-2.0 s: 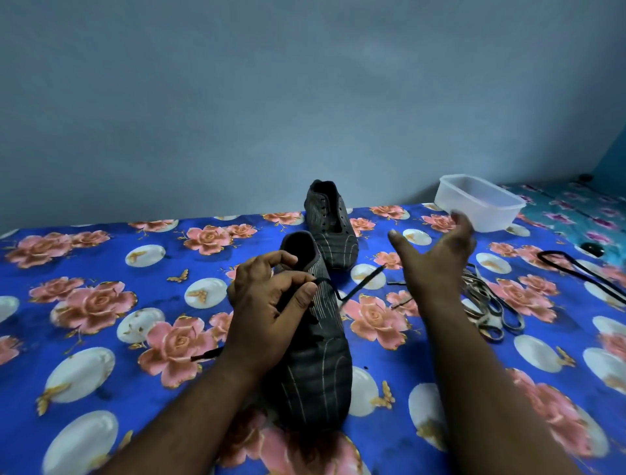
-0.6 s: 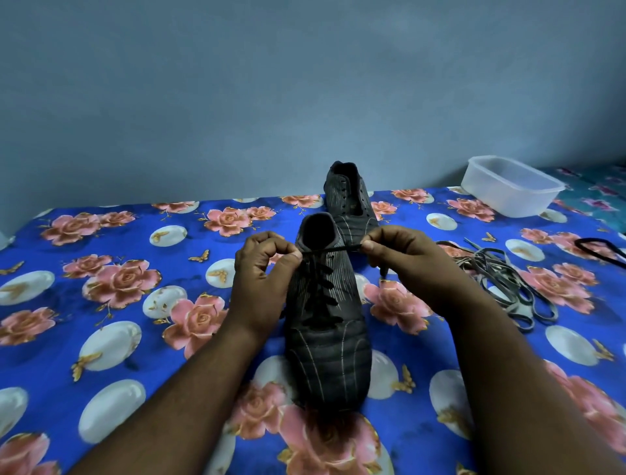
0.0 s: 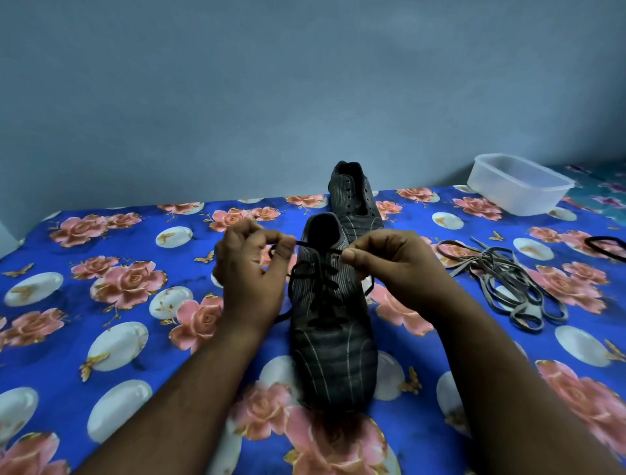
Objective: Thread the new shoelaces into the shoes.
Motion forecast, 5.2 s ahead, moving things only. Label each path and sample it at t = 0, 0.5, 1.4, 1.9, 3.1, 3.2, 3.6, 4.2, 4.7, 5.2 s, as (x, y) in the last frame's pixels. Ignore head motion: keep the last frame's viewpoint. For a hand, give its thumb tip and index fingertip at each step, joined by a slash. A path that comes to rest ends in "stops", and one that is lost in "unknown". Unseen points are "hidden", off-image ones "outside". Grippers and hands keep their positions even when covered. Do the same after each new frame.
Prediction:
black shoelace: (323, 258) (338, 258) (331, 259) (332, 263) (333, 277) (332, 277) (335, 276) (335, 273) (332, 270) (329, 274)
left hand: (290, 236)/(287, 241) (332, 260)/(334, 248) (320, 255)/(320, 254) (327, 259)/(327, 251) (326, 257)/(328, 253) (327, 258)/(330, 252) (328, 258)/(331, 250) (330, 256)/(331, 240) (293, 245)/(297, 258) (306, 254)/(298, 277)
right hand: (345, 255)/(347, 263) (338, 262)/(340, 268) (342, 258)/(334, 256) (337, 264)/(337, 265) (347, 256)/(335, 249) (347, 256)/(336, 251) (348, 260)/(344, 248) (346, 258)/(348, 259) (430, 214)/(429, 222) (368, 250)/(373, 253)

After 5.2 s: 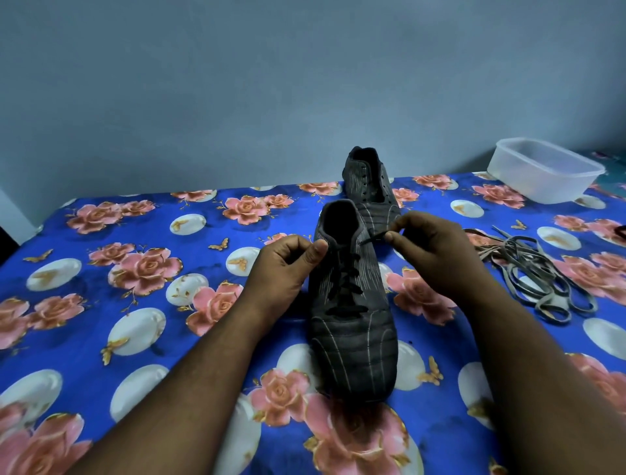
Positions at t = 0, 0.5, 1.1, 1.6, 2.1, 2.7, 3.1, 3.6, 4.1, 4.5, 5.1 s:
black shoelace: (346, 262) (345, 262) (343, 258) (344, 261) (343, 263) (342, 264) (344, 265) (344, 266) (336, 257) (344, 289) (344, 300)
left hand: (324, 242)/(315, 265) (305, 228)/(299, 251) (291, 220)/(289, 247) (332, 249)/(330, 243) (332, 250)/(327, 254) (317, 245)/(315, 249) (336, 260)/(323, 270) (335, 271)/(317, 278) (298, 229)/(298, 256) (298, 300)/(319, 305) (343, 426)/(352, 377)
right hand: (387, 238)/(392, 241) (409, 222)/(412, 228) (418, 221)/(420, 225) (377, 234)/(377, 227) (364, 242)/(368, 240) (373, 239)/(376, 238) (369, 241)/(375, 243) (369, 241)/(377, 244) (362, 240)/(370, 239) (390, 291)/(386, 286) (373, 411)/(366, 379)

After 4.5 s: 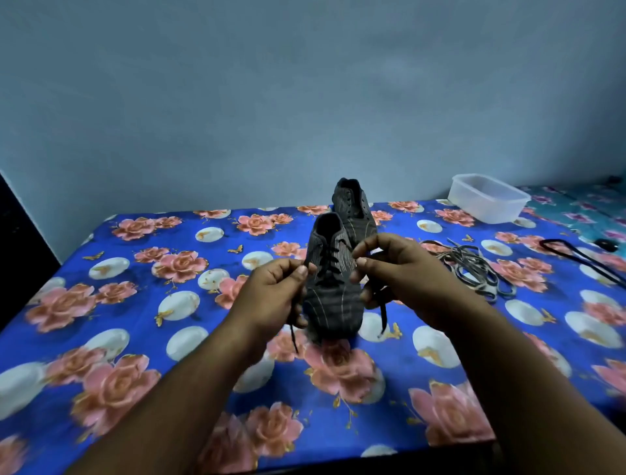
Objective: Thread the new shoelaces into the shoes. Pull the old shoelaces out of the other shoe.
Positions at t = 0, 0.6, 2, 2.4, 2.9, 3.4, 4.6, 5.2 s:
black striped shoe: (332, 277) (331, 277) (207, 225) (168, 225) (162, 218) (173, 232) stops
black striped shoe: (353, 211) (353, 211) (353, 211) (353, 211) (353, 211) (353, 211) (354, 217) (350, 259)
black shoelace: (331, 260) (331, 268) (207, 215) (166, 212) (161, 209) (171, 225) stops
left hand: (302, 269)/(315, 273) (330, 355)/(337, 326) (204, 261)/(204, 244) (153, 256)/(158, 239) (177, 236)/(167, 217) (319, 243)/(304, 225) (355, 238)/(351, 228) (345, 304)/(342, 280)
right hand: (359, 262)/(357, 260) (350, 345)/(345, 322) (221, 251)/(225, 238) (170, 244)/(183, 235) (206, 236)/(220, 231) (349, 239)/(355, 239) (360, 244)/(360, 234) (373, 301)/(372, 281)

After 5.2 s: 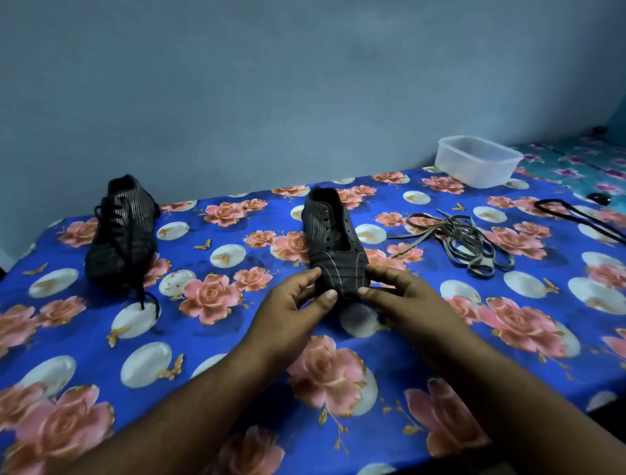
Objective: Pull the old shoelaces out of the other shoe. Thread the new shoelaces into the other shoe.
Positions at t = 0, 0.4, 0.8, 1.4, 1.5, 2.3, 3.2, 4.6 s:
black striped shoe: (333, 243) (331, 263) stops
black shoelace: (582, 217) (582, 217) (582, 217) (582, 217) (582, 217) (622, 246) (510, 299) (459, 298)
left hand: (328, 298)/(323, 270) (347, 340)/(351, 310) (363, 327)/(341, 271) (536, 292)/(508, 248) (561, 300)/(535, 254) (613, 314)/(570, 272) (561, 316)/(564, 316) (316, 334)/(314, 341)
right hand: (360, 292)/(357, 269) (362, 330)/(359, 295) (375, 323)/(383, 278) (554, 304)/(574, 267) (580, 300)/(607, 265) outside (545, 233)/(561, 217) (332, 351)/(334, 352)

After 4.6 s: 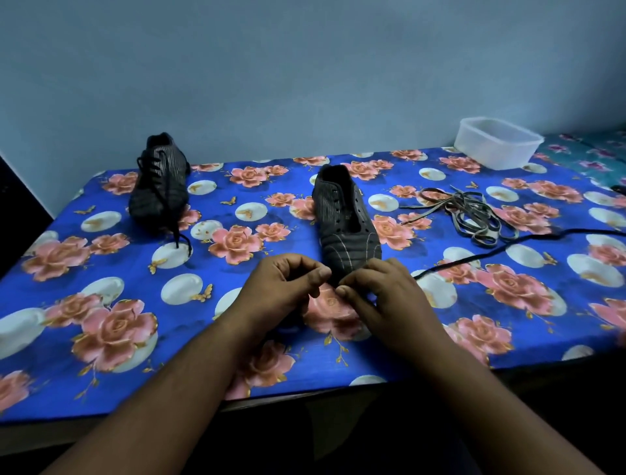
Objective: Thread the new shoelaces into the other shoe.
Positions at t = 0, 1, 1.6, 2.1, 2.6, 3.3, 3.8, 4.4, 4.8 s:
black shoelace: (460, 261) (451, 262) (453, 263) (453, 270) (447, 272) (460, 275) (451, 284) (355, 286) (354, 293)
left hand: (328, 271)/(326, 278) (325, 273)/(329, 264) (320, 263)/(321, 267) (306, 242)/(301, 238) (335, 278)/(330, 284) (291, 262)/(285, 255) (347, 288)/(339, 291) (302, 278)/(298, 275) (354, 294)/(344, 295)
right hand: (340, 287)/(342, 291) (337, 272)/(338, 280) (334, 272)/(335, 278) (351, 275)/(354, 285) (337, 279)/(336, 279) (368, 276)/(369, 279) (350, 287)/(350, 288) (368, 285)/(368, 285) (356, 289)/(355, 291)

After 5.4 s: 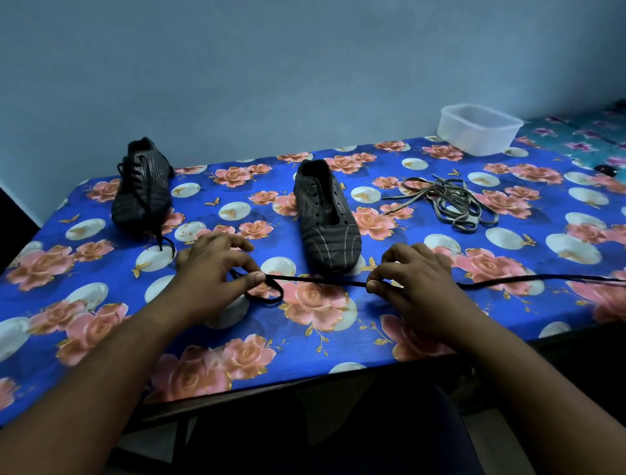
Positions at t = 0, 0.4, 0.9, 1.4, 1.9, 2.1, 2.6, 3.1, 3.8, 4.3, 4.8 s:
black shoelace: (328, 281) (341, 288) (317, 263) (348, 278) (294, 229) (287, 229) (334, 236) (286, 232) (287, 260) (353, 263) (354, 263)
left hand: (270, 274)/(262, 276) (342, 289)/(338, 284) (263, 251)/(259, 254) (350, 273)/(343, 279) (241, 212)/(237, 216) (248, 214)/(242, 216) (324, 228)/(318, 230) (259, 229)/(254, 235) (294, 229)/(289, 234) (337, 211)/(334, 213) (335, 214)/(338, 218)
right hand: (367, 282)/(368, 284) (342, 284)/(344, 284) (380, 279)/(380, 284) (351, 272)/(353, 280) (372, 252)/(372, 260) (366, 240)/(368, 252) (348, 239)/(352, 248) (393, 232)/(396, 243) (365, 214)/(367, 228) (356, 217)/(358, 220) (350, 222)/(363, 232)

